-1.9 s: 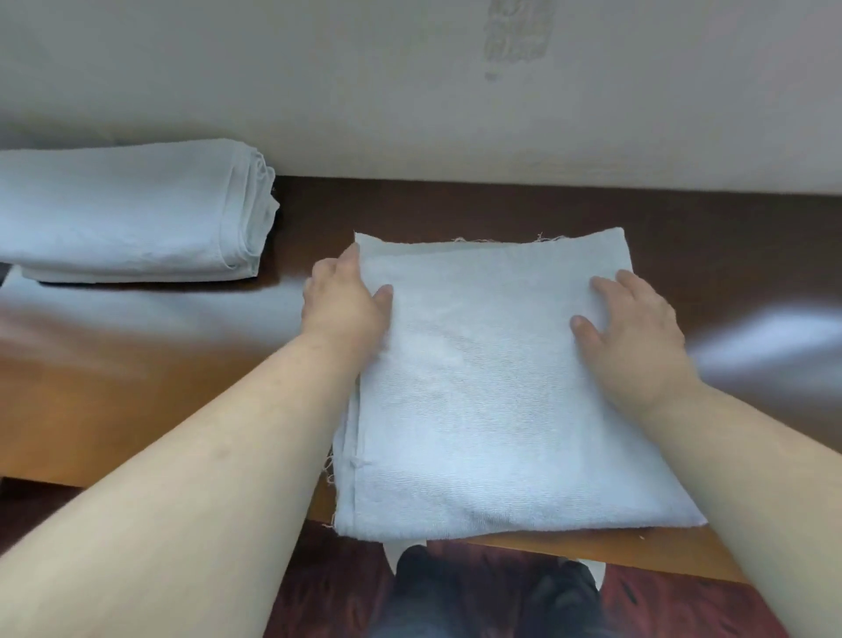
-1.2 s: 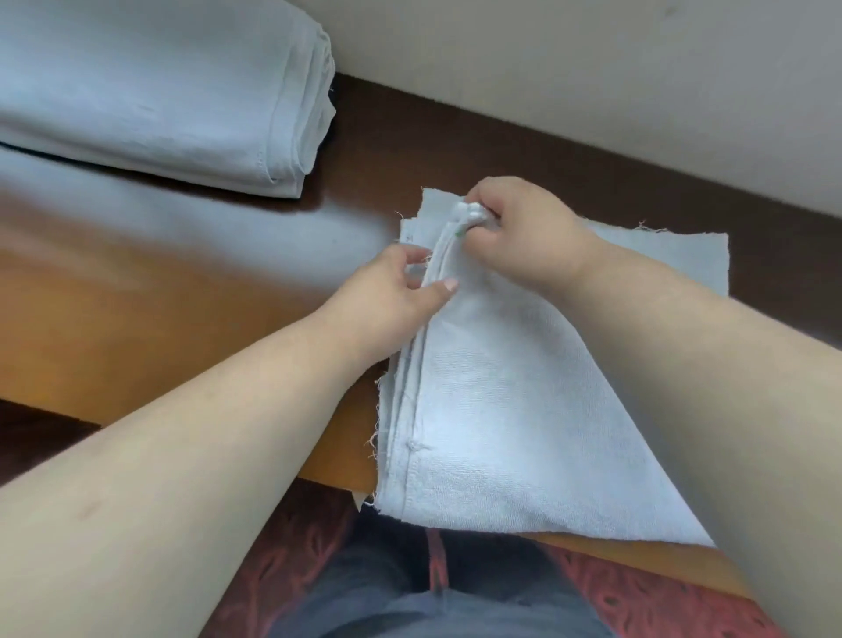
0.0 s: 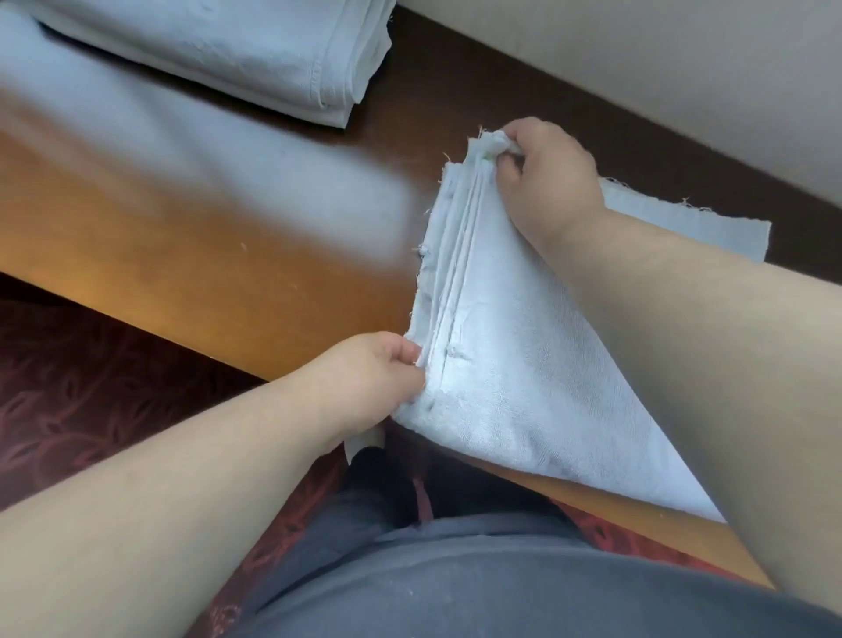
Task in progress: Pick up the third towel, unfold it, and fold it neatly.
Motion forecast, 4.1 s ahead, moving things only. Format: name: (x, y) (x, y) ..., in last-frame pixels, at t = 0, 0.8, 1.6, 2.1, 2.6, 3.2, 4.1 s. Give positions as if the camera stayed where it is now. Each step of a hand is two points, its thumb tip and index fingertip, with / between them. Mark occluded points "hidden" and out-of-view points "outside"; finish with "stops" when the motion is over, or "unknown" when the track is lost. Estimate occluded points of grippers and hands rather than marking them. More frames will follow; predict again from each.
white terry towel: (559, 349) (555, 322) (568, 326) (570, 313) (589, 284) (589, 284) (591, 335)
left hand: (414, 373)/(426, 371) (382, 347)/(388, 355) (444, 314)/(434, 242) (593, 212)/(580, 150) (567, 302)/(574, 240) (495, 366)/(513, 299) (447, 386)/(495, 355)
right hand: (513, 150)/(501, 140) (517, 131)/(522, 126) (750, 326)/(775, 313) (765, 244)/(760, 258) (607, 312)/(632, 267) (650, 400)/(683, 355) (713, 522)/(714, 464)

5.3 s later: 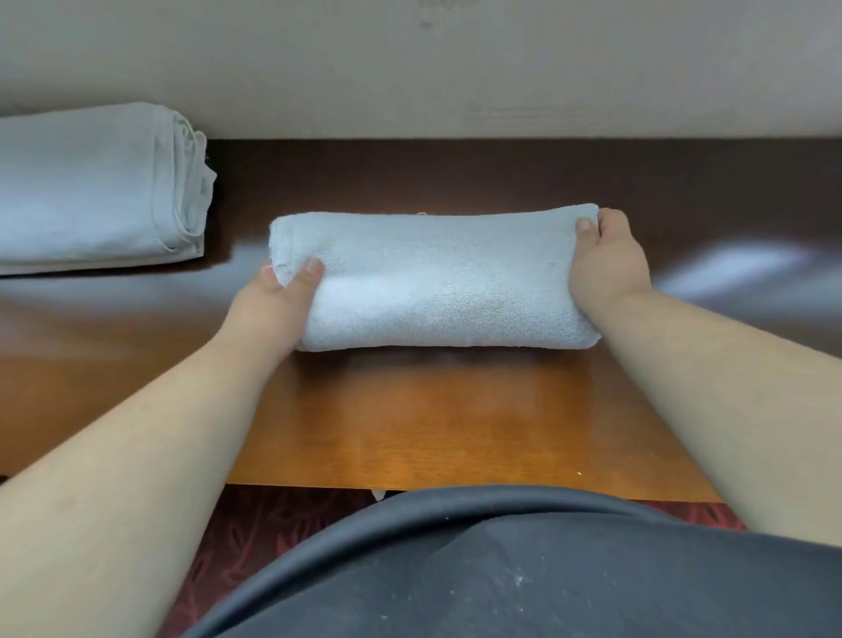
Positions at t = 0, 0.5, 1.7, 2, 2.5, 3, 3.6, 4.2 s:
white terry towel: (437, 279) (437, 282) (443, 276) (443, 276) (443, 276) (447, 281) (460, 304) (144, 271)
left hand: (313, 256)/(299, 267) (303, 253)/(266, 250) (450, 295)/(448, 235) (447, 301)/(447, 236) (379, 256)/(384, 212) (338, 237)/(298, 264) (325, 253)/(309, 279) outside
right hand: (590, 220)/(590, 222) (640, 232)/(624, 240) (575, 283)/(598, 255) (462, 275)/(475, 224) (489, 267)/(525, 215) (581, 254)/(623, 253) (585, 256)/(573, 268) (277, 180)/(280, 214)

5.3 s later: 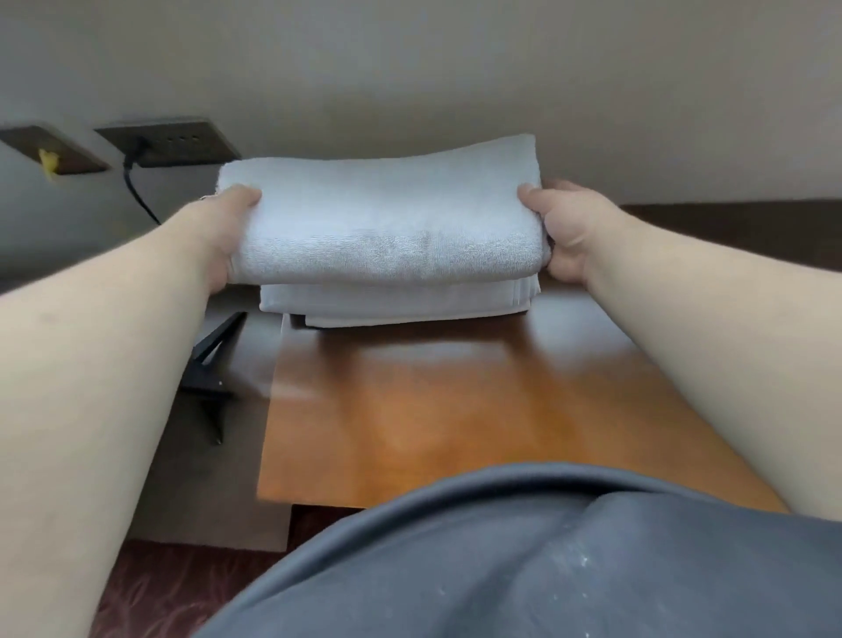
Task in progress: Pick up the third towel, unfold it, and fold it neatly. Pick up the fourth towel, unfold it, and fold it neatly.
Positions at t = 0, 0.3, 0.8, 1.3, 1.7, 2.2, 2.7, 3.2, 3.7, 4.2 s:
left hand: (259, 185)/(256, 203) (287, 194)/(279, 222) (318, 182)/(306, 164) (405, 240)/(396, 190) (429, 229)/(409, 163) outside outside outside outside outside
right hand: (514, 196)/(515, 189) (508, 212)/(511, 201) (418, 215)/(426, 175) (411, 219)/(454, 169) (447, 208)/(499, 158) outside unknown

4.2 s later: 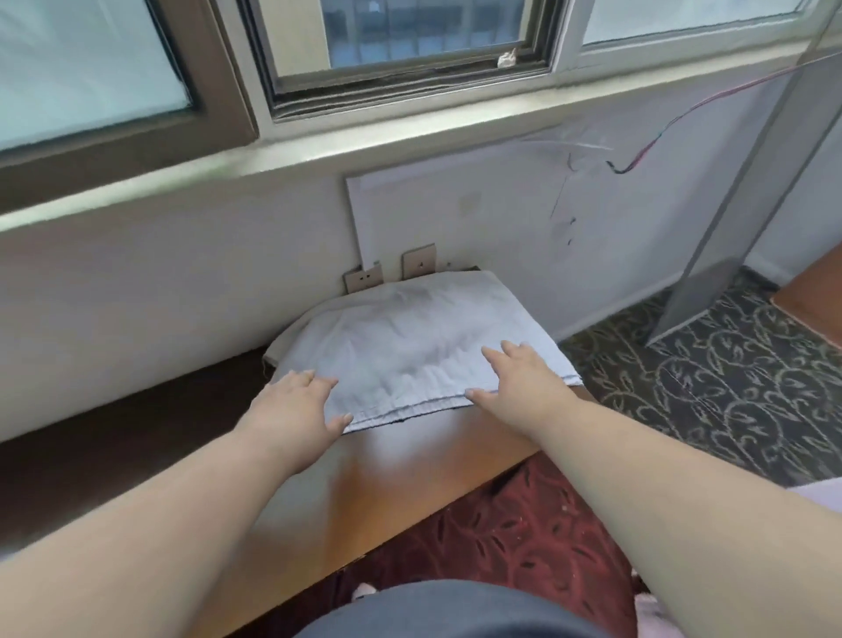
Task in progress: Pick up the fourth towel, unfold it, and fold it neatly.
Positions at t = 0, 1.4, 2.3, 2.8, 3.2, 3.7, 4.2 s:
white hemmed towel: (414, 349) (417, 371) (368, 351) (125, 456) outside outside outside
left hand: (350, 409)/(333, 370) (352, 303)/(345, 302) (261, 316)/(259, 323) outside outside outside outside
right hand: (465, 387)/(486, 342) (418, 291)/(426, 285) (376, 283)/(383, 282) (154, 357)/(186, 363) outside outside outside

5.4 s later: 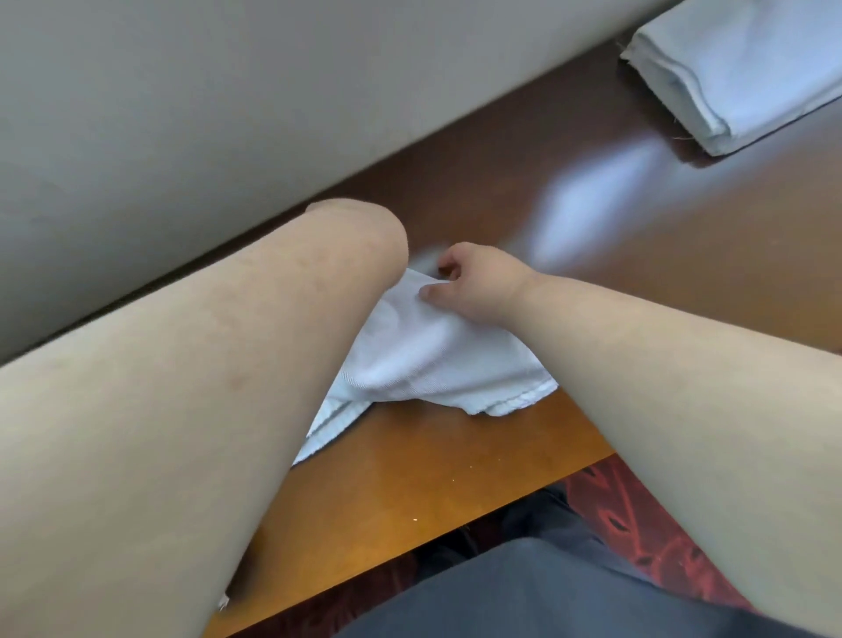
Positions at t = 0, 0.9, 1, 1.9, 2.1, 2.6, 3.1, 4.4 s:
white hemmed towel: (395, 349) (406, 298) (420, 293) (399, 283) (401, 280) (385, 297) (326, 345) (239, 430)
left hand: (375, 280)/(365, 279) (465, 148)/(459, 144) (466, 149)/(458, 143) (587, 317)/(583, 320) (616, 285)/(598, 289) (598, 290)/(593, 294) (515, 353)/(530, 316) (93, 421)/(91, 426)
right hand: (420, 291)/(439, 266) (528, 338)/(539, 331) (561, 306)/(567, 311) (610, 286)/(593, 294) (619, 294)/(603, 298) (616, 291)/(597, 298) (606, 305)/(615, 301) (76, 390)/(77, 371)

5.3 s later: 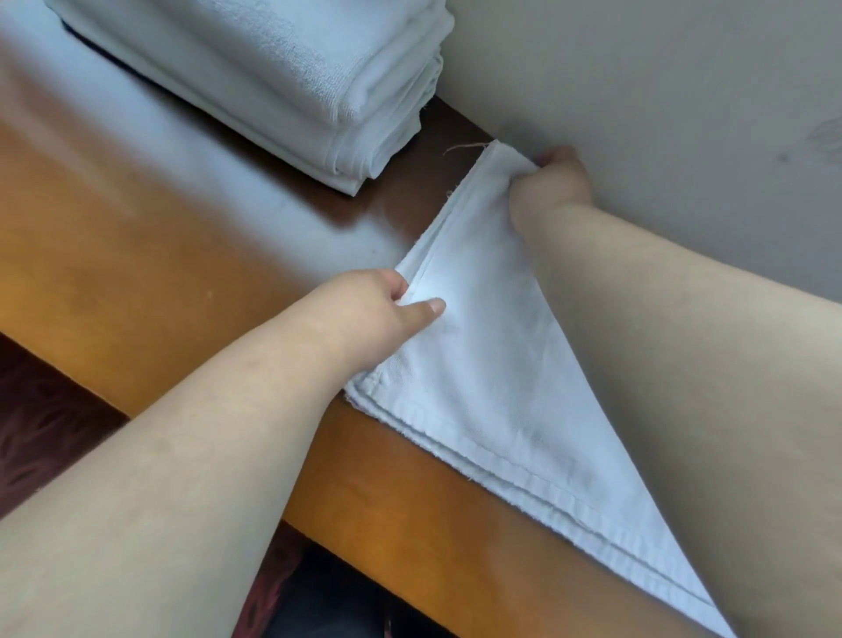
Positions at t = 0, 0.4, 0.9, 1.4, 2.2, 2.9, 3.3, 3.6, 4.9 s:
white hemmed towel: (553, 421) (595, 423) (602, 431) (567, 358) (617, 381) (553, 369) (560, 364) stops
left hand: (437, 298)/(402, 292) (415, 308)/(375, 330) (401, 307)/(366, 340) (370, 283)/(353, 293) (472, 450)/(468, 422) (414, 456)/(427, 462) (751, 589)/(782, 547) (714, 585)/(756, 543) (766, 555)/(794, 507)
right hand: (534, 177)/(533, 159) (497, 186)/(470, 170) (501, 168)/(496, 161) (450, 264)/(459, 213) (611, 556)/(617, 524) outside/(676, 619) outside/(796, 606) (789, 565)/(811, 527) (819, 576)/outside

